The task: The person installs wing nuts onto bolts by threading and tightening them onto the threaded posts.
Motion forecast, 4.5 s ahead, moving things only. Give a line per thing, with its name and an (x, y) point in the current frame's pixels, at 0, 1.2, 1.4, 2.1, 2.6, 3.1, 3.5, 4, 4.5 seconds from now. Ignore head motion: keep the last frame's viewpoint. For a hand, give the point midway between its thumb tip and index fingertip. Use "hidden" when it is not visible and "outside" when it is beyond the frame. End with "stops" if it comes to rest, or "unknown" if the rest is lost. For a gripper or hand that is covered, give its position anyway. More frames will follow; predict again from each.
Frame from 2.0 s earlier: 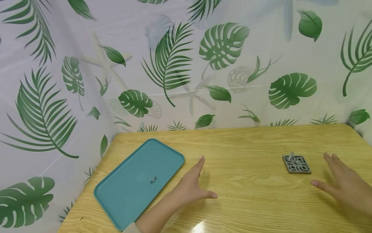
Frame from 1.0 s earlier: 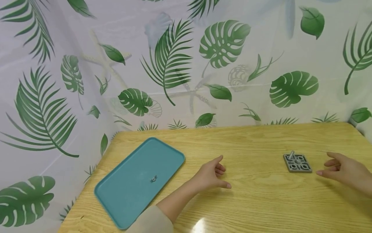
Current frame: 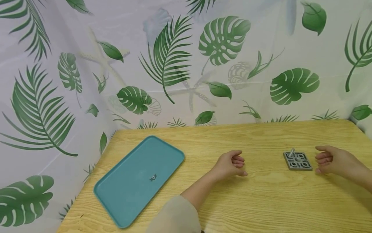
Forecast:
square metal plate with bolt: (298, 161) (298, 161) (298, 161) (297, 160) (295, 163) (288, 164) (280, 165) (268, 168) (256, 172)
left hand: (245, 158) (276, 156) (280, 156) (286, 156) (284, 158) (278, 159) (272, 160) (261, 164) (250, 168)
right hand: (311, 156) (305, 155) (304, 154) (301, 156) (299, 158) (292, 159) (285, 160) (275, 164) (263, 168)

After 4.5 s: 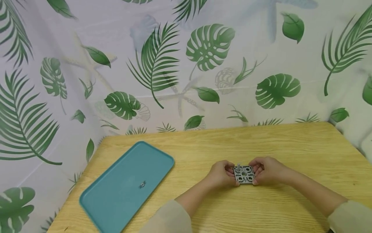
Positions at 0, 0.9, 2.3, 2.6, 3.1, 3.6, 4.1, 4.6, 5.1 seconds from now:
square metal plate with bolt: (244, 174) (234, 183) (232, 187) stops
small metal wing nut: (142, 185) (142, 185) (142, 185) (142, 185) (142, 185) (142, 185) (142, 185) (142, 183) (145, 178)
left hand: (238, 171) (229, 178) (217, 182) (205, 182) (183, 181) (156, 177) (146, 179) (151, 180) (154, 175)
right hand: (251, 170) (241, 179) (240, 183) stops

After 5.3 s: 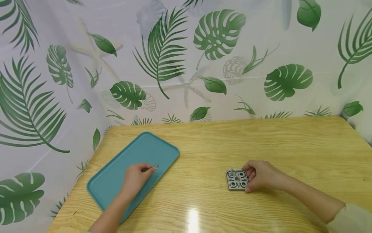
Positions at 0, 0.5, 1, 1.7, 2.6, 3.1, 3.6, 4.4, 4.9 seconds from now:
small metal wing nut: (155, 168) (193, 168) (209, 169) (229, 170) (233, 165) stops
left hand: (164, 164) (197, 165) (213, 168) (231, 168) (233, 166) (234, 163) (233, 161) (234, 158) (233, 163)

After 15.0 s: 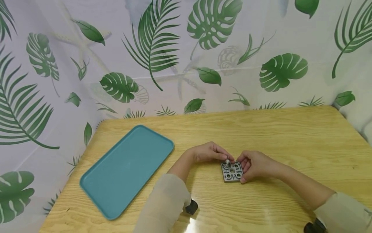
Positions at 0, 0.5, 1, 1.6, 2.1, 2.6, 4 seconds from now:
left hand: (232, 155) (227, 147) (231, 159) (232, 156) (231, 154) (231, 151) (229, 153)

